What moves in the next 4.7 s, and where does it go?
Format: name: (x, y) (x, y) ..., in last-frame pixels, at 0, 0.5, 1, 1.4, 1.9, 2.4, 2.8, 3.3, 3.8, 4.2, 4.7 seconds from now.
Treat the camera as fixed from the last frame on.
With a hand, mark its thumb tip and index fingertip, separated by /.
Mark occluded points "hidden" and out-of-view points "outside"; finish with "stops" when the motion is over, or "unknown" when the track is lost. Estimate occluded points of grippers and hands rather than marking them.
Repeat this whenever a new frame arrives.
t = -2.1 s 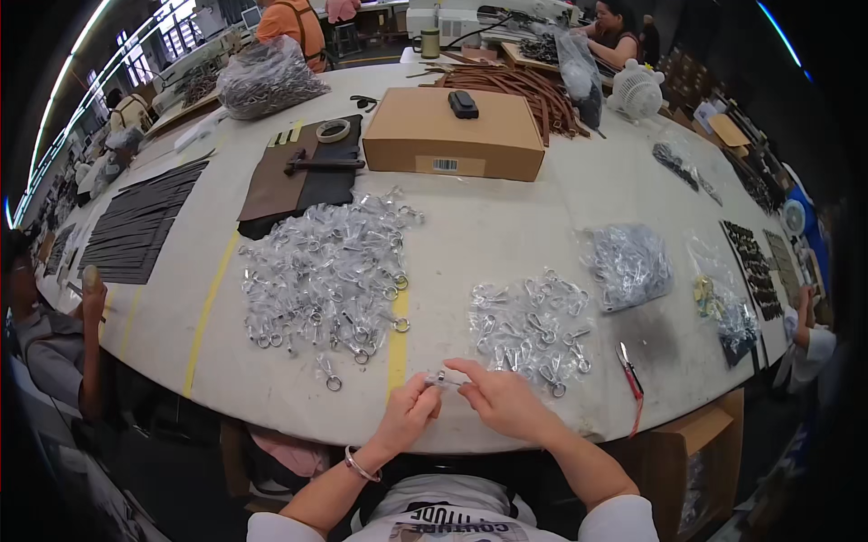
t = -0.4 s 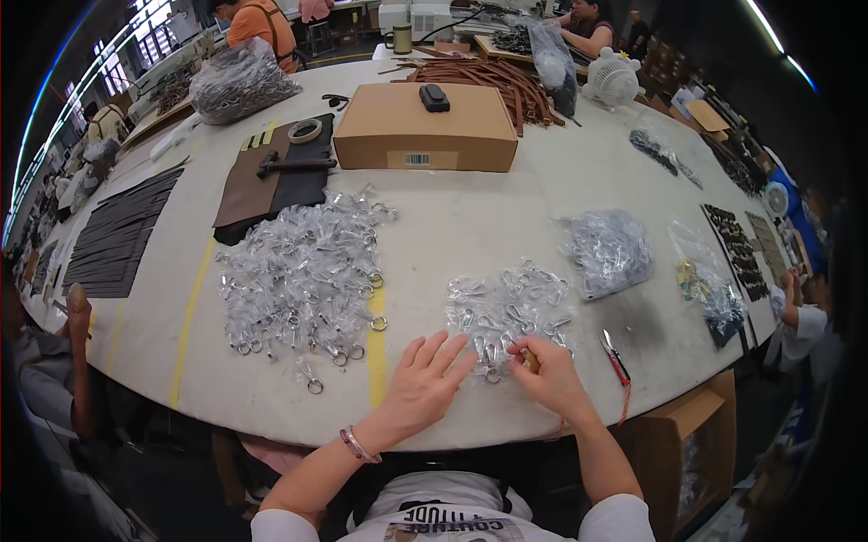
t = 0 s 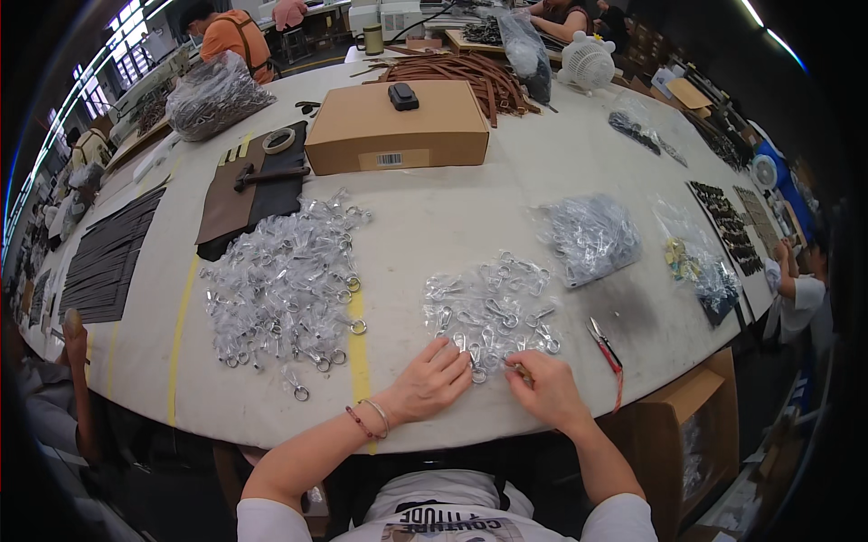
wooden-handled awl with orange cord: (525, 375) (486, 349) (444, 334) (472, 326) (467, 311) (462, 296) (472, 300) (460, 295) (461, 288) (462, 283) (459, 280)
bunch of empty clear plastic wrappers: hidden hidden hidden hidden hidden (399, 333) (392, 321) (415, 342) (381, 335) (377, 333) (376, 329)
silver swivel snap hook: hidden (449, 371) (444, 389) stops
silver swivel snap hook: hidden hidden hidden (442, 328) (396, 371) (425, 384) stops
left hand: (459, 378)/(468, 367) (447, 355)/(448, 352) (441, 347)/(451, 338) (411, 356)/(425, 343) (361, 314)/(366, 332) (407, 327)/(412, 313) (406, 327)/(413, 314) (403, 334)/(434, 317) (382, 308)/(391, 312) (395, 315)/(390, 321) (409, 324)/(398, 327)
right hand: (513, 376)/(513, 362) (465, 360)/(466, 346) (441, 337)/(442, 331) (461, 330)/(464, 322) (454, 344)/(457, 338) (454, 313)/(457, 319) (456, 316)/(459, 322) (438, 309)/(438, 311) (447, 313)/(449, 304) (462, 294)/(463, 290) (449, 295)/(449, 299)

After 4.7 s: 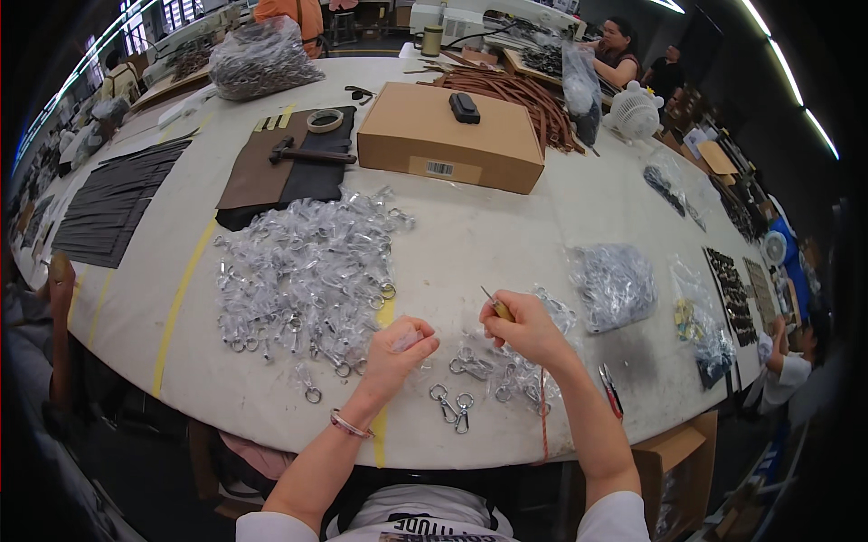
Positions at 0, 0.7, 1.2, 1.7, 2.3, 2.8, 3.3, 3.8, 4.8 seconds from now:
wooden-handled awl with orange cord: (500, 309) (478, 343) (474, 329) (473, 315) (506, 341) (487, 358) (469, 372) (484, 360) (463, 314)
bunch of empty clear plastic wrappers: (406, 341) (414, 349) (416, 343) (404, 341) (417, 345) (428, 363) (433, 373) (419, 356) (407, 338)
silver swivel snap hook: hidden (460, 340) (461, 317) (459, 308) stops
silver swivel snap hook: hidden hidden hidden hidden hidden (506, 381) (452, 361) (450, 364) (450, 341)
left hand: (441, 343)/(428, 344) (427, 336)/(428, 333) (427, 335)/(430, 331) (425, 334)/(424, 343) (438, 337)/(446, 325) (430, 333)/(439, 335) (435, 340)/(450, 337) (441, 348)/(447, 346) (415, 325)/(424, 333)
right hand: (488, 321)/(486, 325) (471, 354)/(480, 349) (475, 331)/(481, 329) (471, 324)/(477, 321) (498, 353)/(504, 344) (510, 406)/(513, 399) (457, 377)/(467, 373) (465, 364)/(470, 376) (470, 329)/(472, 320)

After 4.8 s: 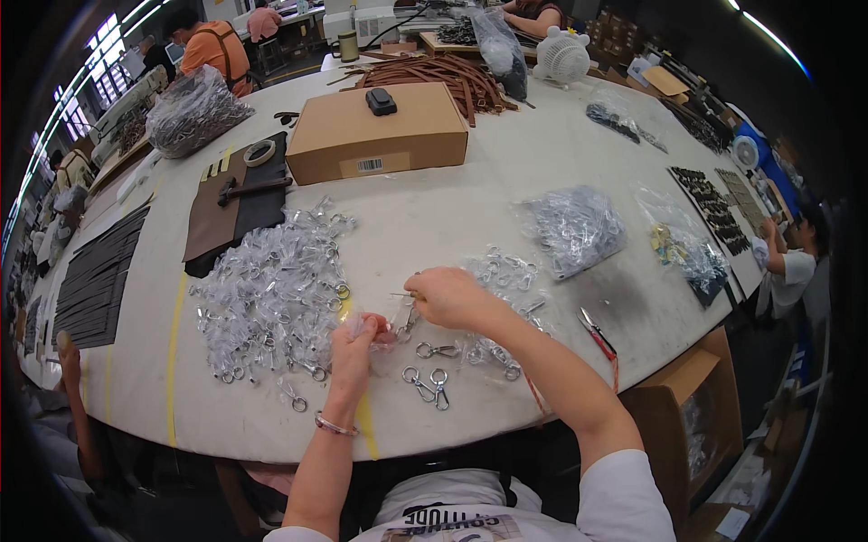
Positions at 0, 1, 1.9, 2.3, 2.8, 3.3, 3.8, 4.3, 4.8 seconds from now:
wooden-handled awl with orange cord: (414, 295) (545, 374) (541, 396) (530, 396) (507, 393) (527, 392) hidden hidden hidden
bunch of empty clear plastic wrappers: (369, 332) (434, 414) (444, 404) (433, 400) (407, 397) (410, 403) (399, 410) (436, 427) (443, 408)
silver swivel snap hook: (503, 364) (500, 376) (494, 395) (480, 392) (483, 385) (452, 365) stops
silver swivel snap hook: hidden (517, 351) (517, 351) (517, 351) (517, 351) (517, 351) (513, 354) (498, 369) hidden
left hand: (372, 318)/(383, 323) (454, 391)/(465, 392) (465, 387)/(471, 389) (449, 381)/(454, 383) (432, 386)/(434, 372) (428, 396)/(430, 383) (424, 397)/(408, 392) (456, 414)/(442, 413) (449, 400)/(459, 377)
right hand: (424, 308)/(425, 299) (520, 377)/(516, 367) (516, 398)/(509, 386) (508, 399)/(503, 385) (502, 396)/(500, 390) (527, 392)/(520, 375) (529, 373)/(530, 369) (506, 386)/(512, 379) (531, 378)/(532, 361)

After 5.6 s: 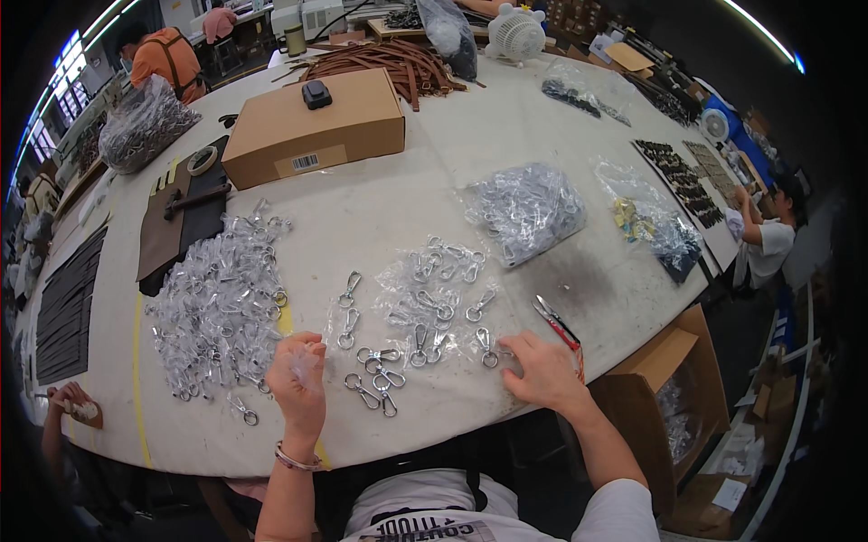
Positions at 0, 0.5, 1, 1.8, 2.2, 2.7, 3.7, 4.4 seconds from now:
wooden-handled awl with orange cord: hidden hidden (467, 389) (525, 292) (531, 306) (508, 328) (438, 387) (491, 321)
bunch of empty clear plastic wrappers: (301, 369) (298, 371) (400, 416) (301, 379) (307, 383) (318, 386) (380, 400) (311, 380)
silver swivel snap hook: (487, 348) (487, 350) (440, 385) (420, 371) stops
silver swivel snap hook: (480, 306) (480, 306) (480, 306) (488, 320) (495, 338) (483, 344) (489, 316) (489, 316)
left hand: (324, 345)/(315, 359) (322, 358)/(306, 355) (411, 415)/(407, 394) (318, 368)/(310, 354) (318, 371)/(317, 361) (351, 390)/(353, 368) (395, 395)/(384, 375) (332, 386)/(331, 377)
right hand: (511, 366)/(509, 351) (508, 367)/(511, 361) (464, 392)/(464, 384) (507, 300)/(508, 301) (513, 314)/(517, 313) (481, 339)/(491, 328) (417, 385)/(416, 379) (483, 331)/(483, 330)

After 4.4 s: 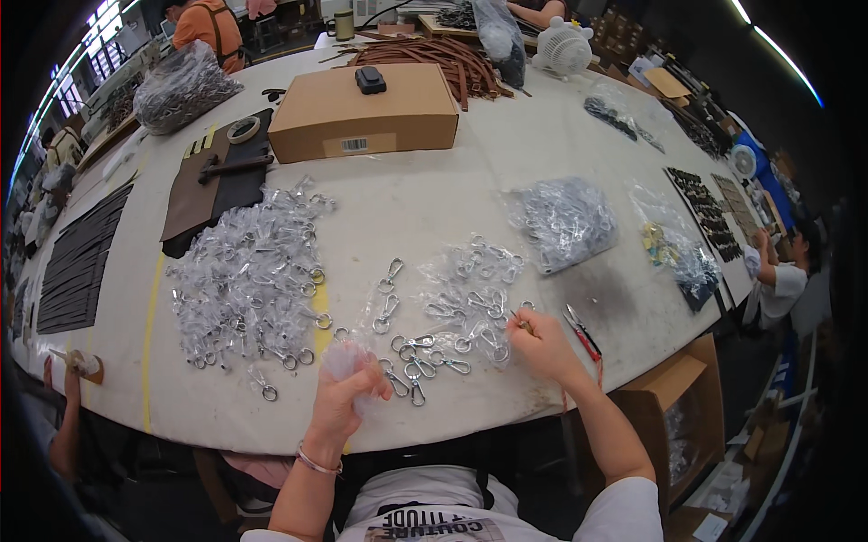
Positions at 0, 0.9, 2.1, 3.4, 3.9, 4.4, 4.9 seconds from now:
wooden-handled awl with orange cord: (523, 324) hidden (473, 306) (443, 337) (443, 347) (449, 363) (442, 358)
bunch of empty clear plastic wrappers: (346, 360) (356, 361) (353, 358) (374, 374) (378, 382) (372, 383) (379, 382)
left hand: (368, 369)/(367, 360) (388, 364)/(382, 347) (379, 358)/(382, 330) (402, 372)/(404, 359) (397, 376)/(401, 367) (393, 377)/(396, 368) (408, 385)/(408, 371)
right hand: (515, 332)/(514, 331) (491, 362)/(487, 351) (464, 326)/(468, 329) (412, 339)/(412, 346) (411, 351)/(410, 352) (416, 371)/(412, 353) (414, 361)/(414, 362)

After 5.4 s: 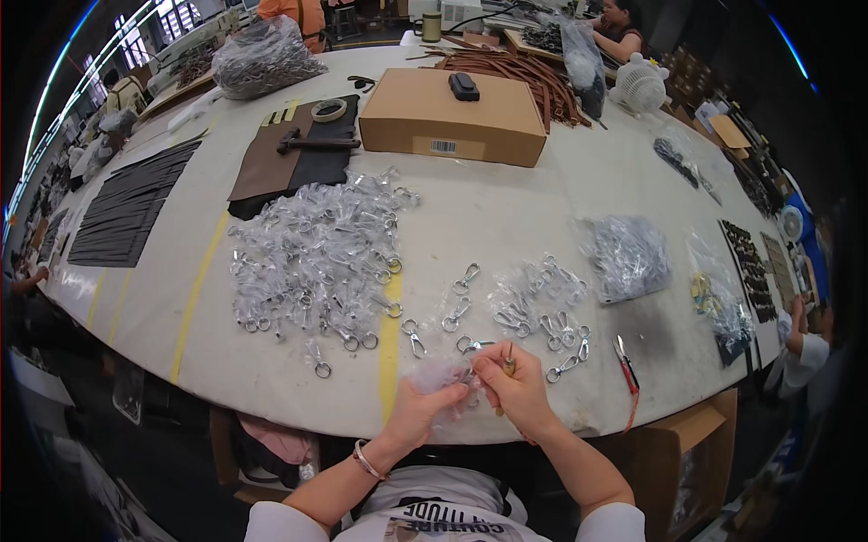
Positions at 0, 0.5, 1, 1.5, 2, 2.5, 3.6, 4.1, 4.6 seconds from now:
wooden-handled awl with orange cord: (509, 364) (493, 352) (498, 369) hidden hidden hidden (474, 384) (483, 348) (515, 362)
bunch of empty clear plastic wrappers: (433, 378) (424, 377) (435, 377) (421, 377) (417, 376) (423, 380) (427, 393) (383, 385) (406, 385)
left hand: (465, 388)/(461, 372) (446, 381)/(447, 371) (462, 385)/(465, 373) (443, 387)/(442, 372) (447, 380)/(453, 368) (432, 367)/(444, 360) (447, 400)/(451, 398) (389, 360)/(396, 366) (395, 354)/(415, 351)
right hand: (480, 360)/(477, 364) (498, 362)/(482, 353) (468, 370)/(468, 366) (492, 386)/(469, 361) (473, 377)/(458, 358) (470, 362)/(465, 339) (455, 387)/(459, 391) (478, 350)/(486, 339) (491, 367)/(490, 349)

